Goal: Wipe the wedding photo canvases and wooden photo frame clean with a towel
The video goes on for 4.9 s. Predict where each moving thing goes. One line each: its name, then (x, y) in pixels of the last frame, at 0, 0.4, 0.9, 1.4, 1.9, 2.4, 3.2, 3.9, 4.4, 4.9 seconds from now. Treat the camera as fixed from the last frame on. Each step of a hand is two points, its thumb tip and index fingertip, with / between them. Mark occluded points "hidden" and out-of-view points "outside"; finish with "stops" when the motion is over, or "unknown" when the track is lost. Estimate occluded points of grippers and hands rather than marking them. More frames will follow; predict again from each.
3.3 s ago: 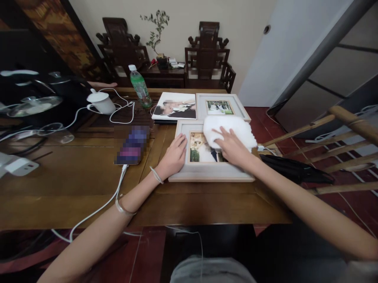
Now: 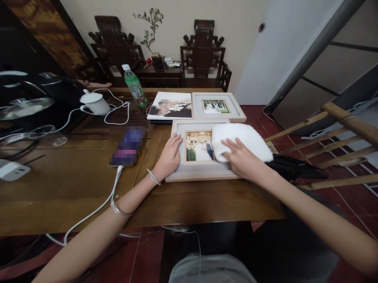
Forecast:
white fluffy towel: (240, 143) (238, 159) (199, 118) (239, 120) (252, 166) (225, 117) (223, 148) (231, 164) (219, 125) (223, 162)
right hand: (233, 159)/(223, 156) (233, 176)/(219, 171) (194, 131)/(188, 129) (231, 130)/(223, 132) (252, 186)/(235, 185) (224, 132)/(212, 129) (224, 165)/(208, 163) (227, 186)/(208, 182) (216, 140)/(204, 138) (220, 182)/(203, 181)

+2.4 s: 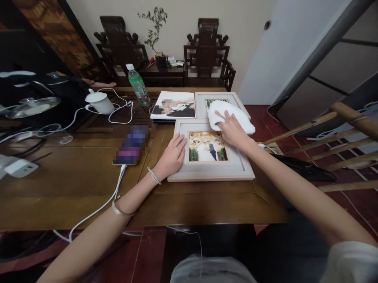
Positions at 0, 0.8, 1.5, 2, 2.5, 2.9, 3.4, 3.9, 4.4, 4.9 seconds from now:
white fluffy towel: (229, 117) (227, 148) (235, 165) (223, 124) (227, 163) (207, 143) (207, 151) (202, 166) (256, 167) (226, 165)
left hand: (185, 149)/(189, 140) (185, 149)/(190, 140) (185, 149)/(188, 139) (186, 149)/(189, 139) (187, 148)/(188, 139) (185, 143)/(187, 132) (184, 141)/(185, 132) (184, 145)/(188, 137) stops
right hand: (227, 133)/(215, 129) (228, 166)/(211, 164) (231, 187)/(211, 183) (220, 140)/(207, 138) (223, 183)/(206, 181) (196, 159)/(187, 157) (196, 171)/(190, 167) (177, 183)/(177, 173) (229, 182)/(227, 178) (206, 182)/(206, 180)

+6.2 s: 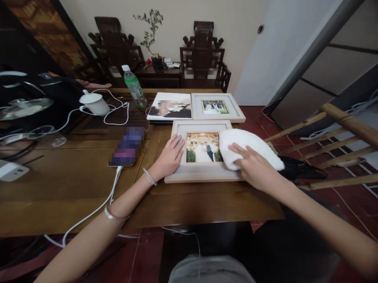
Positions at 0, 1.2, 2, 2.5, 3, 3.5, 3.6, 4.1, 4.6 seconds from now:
white fluffy towel: (247, 150) (242, 126) (227, 124) (239, 160) (222, 128) (226, 161) (225, 168) (209, 117) (218, 172)
right hand: (247, 167)/(235, 167) (237, 138)/(229, 140) (225, 140)/(217, 137) (230, 175)/(225, 179) (217, 143)/(208, 140) (227, 182)/(210, 181) (227, 189)/(207, 189) (211, 131)/(200, 131) (218, 195)/(201, 191)

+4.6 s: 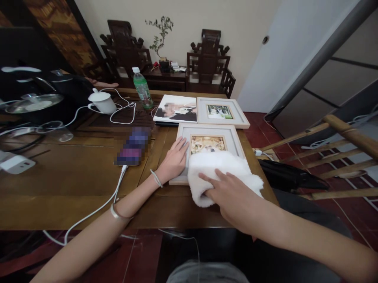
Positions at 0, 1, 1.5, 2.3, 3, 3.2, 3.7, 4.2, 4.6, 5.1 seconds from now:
white fluffy towel: (222, 176) (209, 171) (203, 131) (204, 170) (207, 171) (211, 171) (256, 159) (228, 131) (201, 123) (248, 130)
left hand: (185, 153)/(190, 143) (185, 144)/(188, 138) (188, 146)/(186, 133) (187, 146)/(190, 136) (185, 152)/(191, 144) (183, 154)/(191, 144) (181, 155)/(190, 144) stops
right hand: (222, 199)/(204, 195) (209, 193)/(192, 189) (193, 145)/(189, 142) (181, 187)/(183, 185) (184, 183)/(186, 181) (187, 185)/(189, 182) (252, 176)/(239, 174) (221, 142)/(210, 139) (192, 136)/(188, 136) (240, 140)/(232, 142)

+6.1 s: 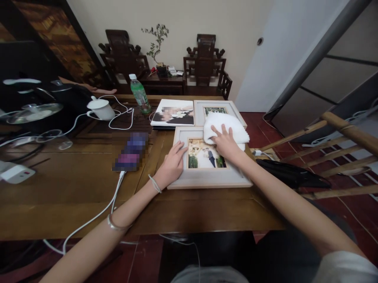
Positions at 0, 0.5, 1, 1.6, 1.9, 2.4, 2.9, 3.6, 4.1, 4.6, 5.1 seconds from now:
white fluffy towel: (225, 130) (234, 178) (225, 131) (230, 176) (225, 140) (230, 158) (207, 154) (215, 168) (235, 139) (228, 153) (222, 154)
left hand: (181, 157)/(188, 149) (179, 158)/(189, 148) (179, 158)/(189, 149) (183, 155)/(186, 146) (184, 155)/(186, 145) (183, 154)/(186, 146) (185, 150)/(187, 141) (184, 150)/(185, 140) (186, 155)/(188, 146) stops
right hand: (221, 143)/(211, 140) (237, 200)/(215, 199) (222, 145)/(212, 142) (237, 199)/(215, 199) (224, 155)/(211, 153) (228, 177)/(213, 173) (203, 172)/(190, 169) (216, 192)/(202, 191) (235, 152)/(221, 149) (226, 172)/(212, 169) (227, 172)/(207, 170)

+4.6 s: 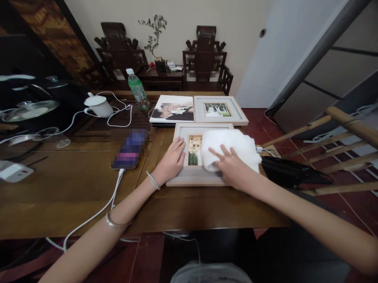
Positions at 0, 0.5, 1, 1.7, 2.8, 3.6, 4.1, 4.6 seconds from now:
white fluffy towel: (230, 150) (223, 151) (222, 136) (203, 144) (260, 171) (252, 158) (229, 151) (224, 136)
left hand: (186, 153)/(188, 142) (186, 153)/(188, 143) (186, 153)/(188, 142) (181, 145)/(184, 136) (178, 154)/(187, 142) (179, 155)/(189, 143) (181, 153)/(188, 143) (178, 154)/(188, 144)
right hand: (227, 169)/(213, 166) (229, 169)/(208, 167) (219, 153)/(208, 151) (195, 162)/(187, 157) (260, 192)/(239, 189) (252, 176)/(234, 174) (232, 168)/(213, 166) (222, 151)/(211, 149)

